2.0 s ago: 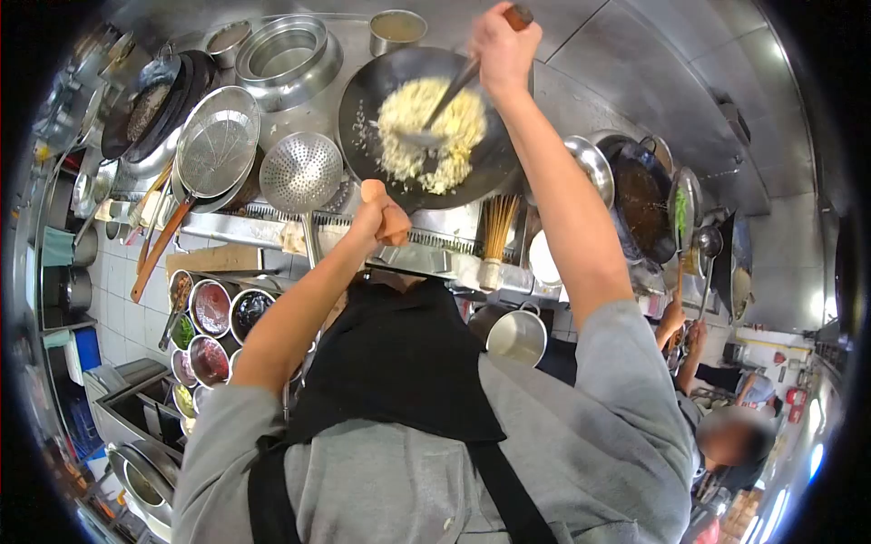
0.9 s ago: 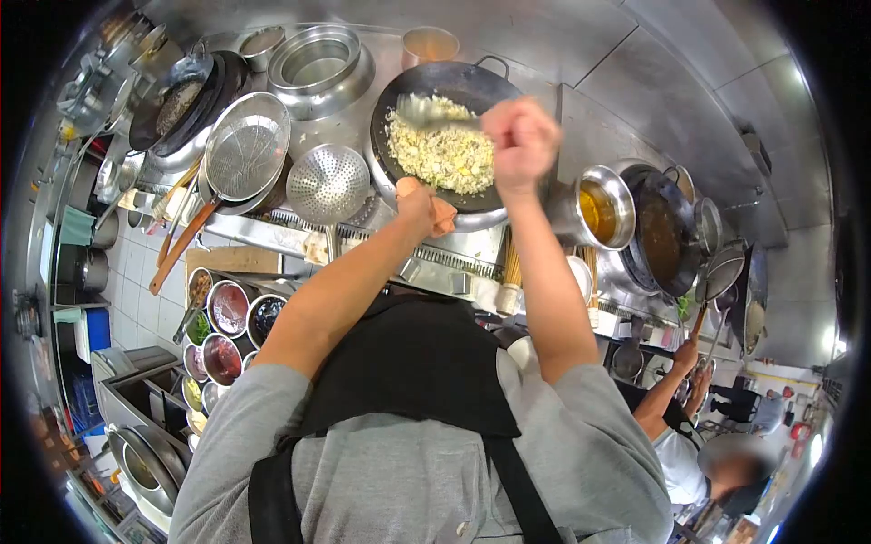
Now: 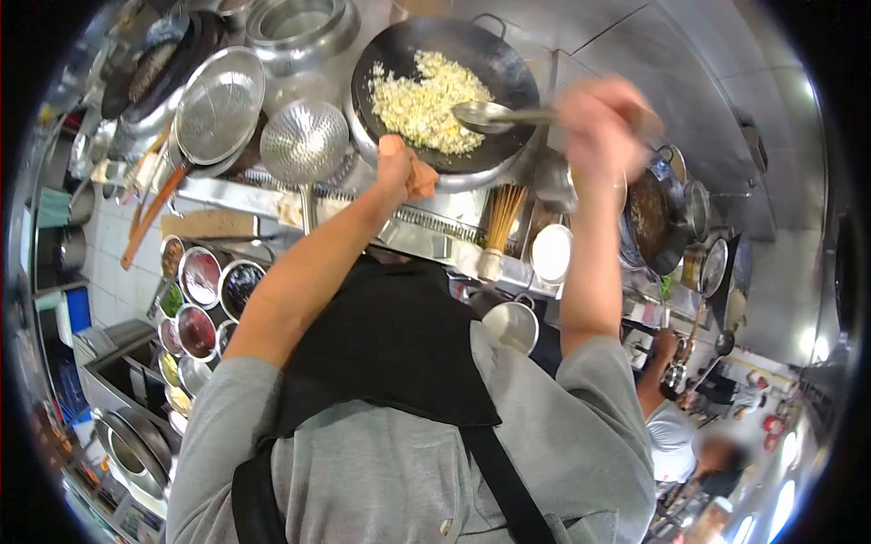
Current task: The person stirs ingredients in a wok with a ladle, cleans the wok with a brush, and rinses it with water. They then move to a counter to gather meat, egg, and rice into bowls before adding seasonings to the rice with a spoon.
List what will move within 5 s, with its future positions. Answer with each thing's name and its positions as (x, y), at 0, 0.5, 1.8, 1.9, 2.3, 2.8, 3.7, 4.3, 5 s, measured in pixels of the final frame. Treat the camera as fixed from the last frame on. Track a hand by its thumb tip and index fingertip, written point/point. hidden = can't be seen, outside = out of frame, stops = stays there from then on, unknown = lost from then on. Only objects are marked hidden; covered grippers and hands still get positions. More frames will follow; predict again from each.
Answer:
black wok: (445, 97) (447, 99) (437, 103) (441, 94) (443, 94) (439, 94) (440, 123) (445, 97) (440, 96)
metal ladle with wooden grip: (523, 117) (456, 95) (520, 118) (566, 106) (500, 98) (528, 122) (521, 132) (459, 46) (476, 102)
orange cloth: (418, 174) (418, 173) (409, 194) (416, 173) (418, 175) (418, 176) (428, 193) (393, 200) (413, 176)
egg fried rice: (427, 105) (428, 96) (429, 111) (426, 110) (430, 102) (428, 100) (437, 124) (449, 96) (430, 104)
left hand: (409, 148)/(413, 152) (414, 153)/(413, 153) (400, 177)/(402, 175) (408, 154)/(411, 157) (415, 150)/(412, 155) (414, 153)/(409, 156) (418, 166)/(425, 172) (393, 183)/(396, 186) (413, 150)/(414, 155)
right hand: (581, 102)/(581, 101) (492, 79)/(497, 96) (673, 79)/(668, 90) (795, 144)/(782, 165) (586, 70)/(589, 78) (641, 129)/(650, 137) (600, 71)/(613, 84) outside (596, 86)/(561, 99)

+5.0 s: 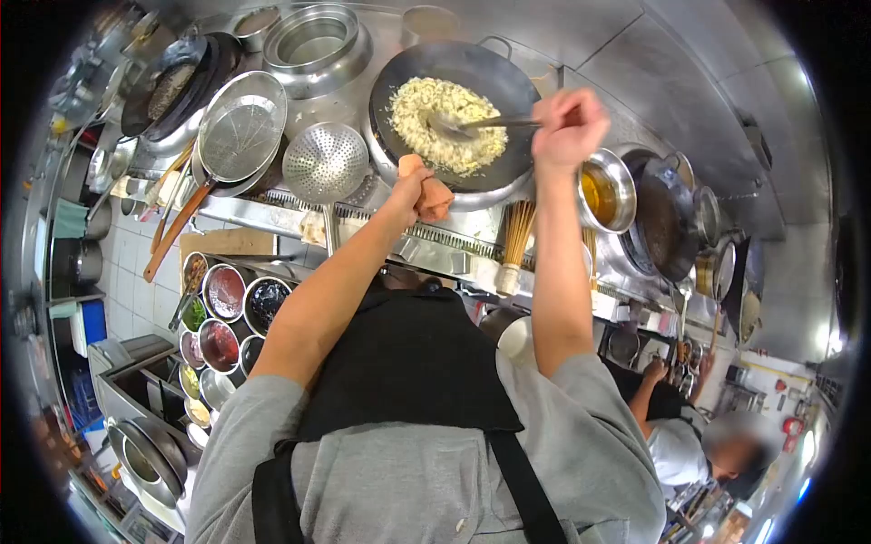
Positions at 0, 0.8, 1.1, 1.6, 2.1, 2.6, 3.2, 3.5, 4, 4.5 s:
black wok: (455, 117) (459, 114) (457, 113) (456, 117) (460, 116) (451, 147) (452, 125) (448, 135) (456, 116) (455, 115)
metal ladle with wooden grip: (490, 122) (485, 111) (515, 88) (469, 89) (486, 130) (525, 136) (492, 102) (504, 97) (483, 121) (505, 113)
orange cloth: (431, 194) (435, 194) (438, 193) (437, 198) (436, 194) (456, 221) (432, 208) (416, 246) (434, 193) (436, 195)
left hand: (431, 170)/(432, 174) (430, 172)/(430, 177) (432, 173)/(433, 177) (433, 166)/(432, 182) (436, 174)/(433, 177) (448, 194)/(455, 201) (425, 187)/(433, 198) (412, 222)/(415, 227) (433, 169)/(432, 172) (433, 175)/(431, 176)
right hand: (597, 101)/(566, 116) (585, 104)/(554, 111) (631, 44)/(606, 60) (516, 91)/(509, 95) (564, 133)/(551, 159) (603, 89)/(606, 97) (535, 15)/(543, 29) (602, 44)/(604, 58) (549, 119)/(554, 122) (546, 85)/(551, 89)

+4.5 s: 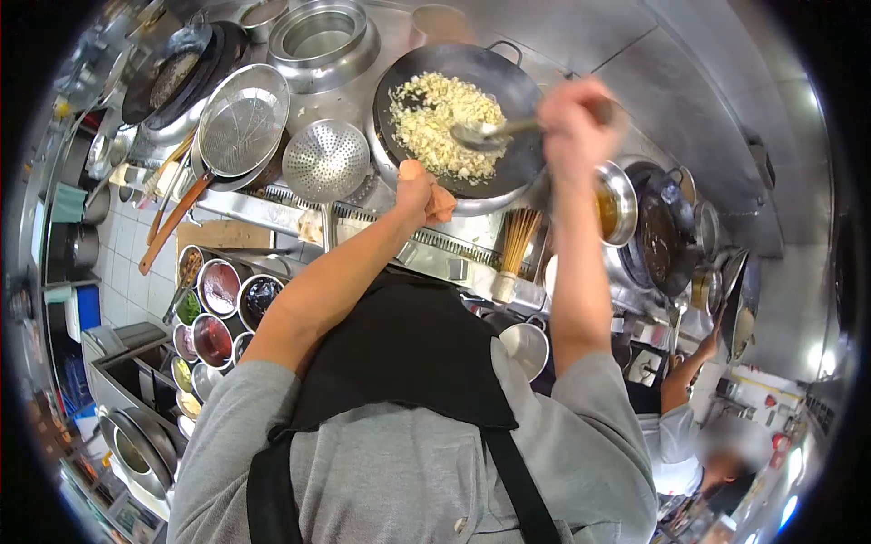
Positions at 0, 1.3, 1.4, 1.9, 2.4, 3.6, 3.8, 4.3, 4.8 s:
black wok: (460, 120) (449, 158) (453, 155) (456, 128) (460, 121) (462, 119) (465, 122) (463, 131) (452, 156)
metal ladle with wooden grip: (514, 128) (504, 126) (505, 135) (528, 159) (498, 130) (560, 149) (515, 141) (518, 166) (511, 147)
orange cloth: (437, 200) (414, 278) (434, 247) (424, 216) (436, 197) (435, 198) (436, 199) (444, 208) (415, 270)
egg fried rice: (445, 125) (467, 115) (459, 132) (442, 137) (447, 128) (448, 126) (451, 127) (458, 127) (470, 105)
left hand: (434, 180)/(432, 181) (408, 244)/(415, 248) (423, 213)/(439, 227) (422, 197)/(421, 207) (434, 174)/(426, 174) (433, 179)/(432, 179) (432, 178)/(433, 180) (434, 187)/(441, 191) (412, 238)/(415, 242)
right hand: (558, 102)/(563, 106) (559, 88)/(561, 106) (563, 54)/(574, 64) (662, 120)/(664, 137) (568, 106)/(570, 120) (649, 148)/(659, 157) (597, 150)/(605, 161) (576, 133)/(583, 143) (534, 148)/(545, 163)

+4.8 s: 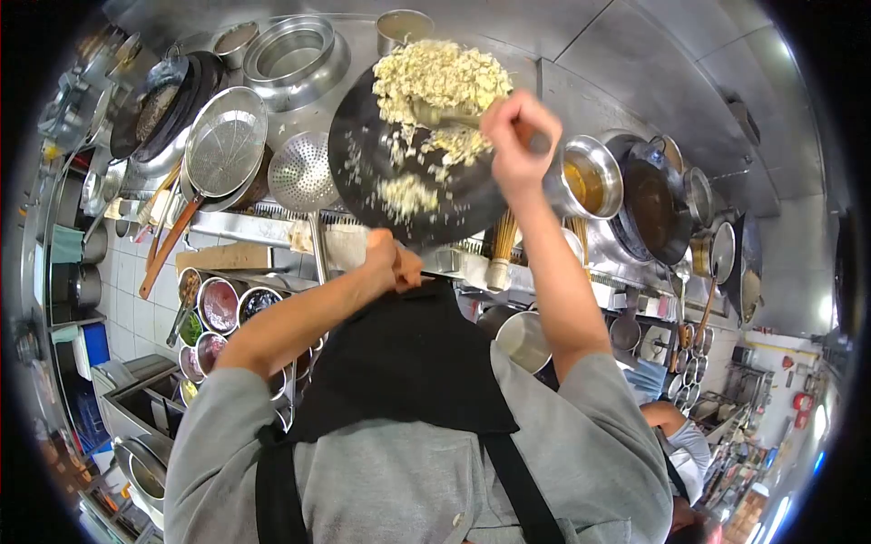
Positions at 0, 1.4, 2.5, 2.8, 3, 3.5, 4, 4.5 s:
black wok: (427, 150) (435, 115) (429, 144) (426, 147) (432, 122) (428, 115) stops
metal ladle with wooden grip: (465, 120) (426, 120) (503, 141) (463, 107) (457, 98) (505, 115) (481, 102) (417, 85)
orange cloth: (404, 265) (417, 194) (431, 203) (401, 268) (413, 202) (411, 192) stops
egg fried rice: (438, 98) (415, 126) (421, 146) (435, 100) (427, 136) (417, 127) stops
left hand: (398, 235)/(402, 238) (415, 173)/(409, 173) (417, 176)/(430, 181) (396, 237)/(402, 240) (405, 179)/(413, 186) (405, 169)/(409, 178) (409, 170)/(406, 171) (409, 175)/(404, 172)
right hand: (487, 117)/(502, 129) (437, 132)/(449, 129) (582, 85)/(592, 91) (499, 71)/(507, 81) (485, 16)/(495, 22) (701, 76)/(700, 100) (574, 71)/(585, 80) (457, 79)/(464, 87)

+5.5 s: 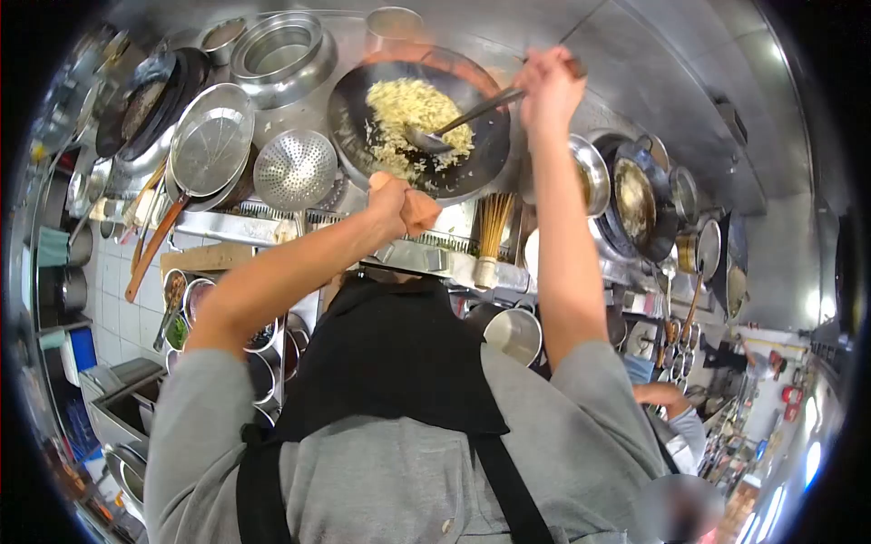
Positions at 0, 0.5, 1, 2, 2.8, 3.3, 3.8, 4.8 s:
black wok: (419, 128) (416, 154) (418, 128) (421, 112) (420, 143) (416, 158) (418, 124) (421, 112)
metal ladle with wooden grip: (472, 114) (460, 96) (461, 103) (477, 111) (480, 123) (465, 111) (476, 130) (449, 69)
orange cloth: (418, 208) (399, 270) (394, 235) (409, 193) (425, 214) (409, 260) (393, 215) (405, 192)
left hand: (403, 185)/(408, 188) (389, 239)/(395, 243) (390, 216)/(392, 218) (405, 173)/(404, 174) (412, 191)/(424, 195) (405, 228)/(405, 238) (389, 199)/(391, 205) (401, 172)/(402, 174)
right hand: (543, 48)/(548, 66) outside/(515, 36) (601, 12)/(554, 46) (558, 66)/(563, 92) (559, 60)/(566, 66) (506, 26)/(524, 41) (597, 64)/(594, 79) (560, 58)/(524, 70)

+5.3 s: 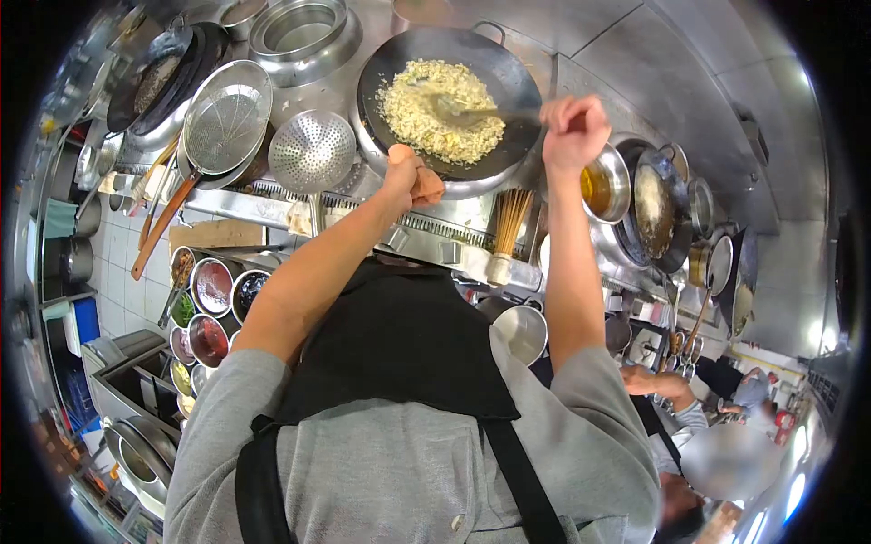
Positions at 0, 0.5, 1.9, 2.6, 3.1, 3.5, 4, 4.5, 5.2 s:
black wok: (449, 105) (450, 105) (446, 118) (449, 101) (448, 100) (448, 101) (450, 104) (451, 105) (440, 129)
metal ladle with wooden grip: (493, 114) (472, 119) (498, 76) (519, 81) (498, 79) (497, 84) (519, 102) (445, 113) (479, 113)
orange cloth: (425, 184) (426, 182) (404, 225) (424, 183) (425, 184) (424, 184) (424, 182) (424, 181) (398, 238)
left hand: (422, 164)/(423, 165) (425, 160)/(425, 164) (403, 206)/(408, 211) (423, 161)/(424, 168) (421, 163)/(425, 169) (420, 163)/(427, 172) (421, 161)/(423, 164) (425, 161)/(428, 166) (397, 221)/(401, 226)
right hand: (600, 110)/(579, 120) (572, 122)/(563, 131) (609, 20)/(613, 33) (619, 66)/(626, 74) (557, 63)/(563, 75) (552, 70)/(558, 82) (571, 73)/(578, 78) (464, 104)/(472, 124) (508, 115)/(519, 133)

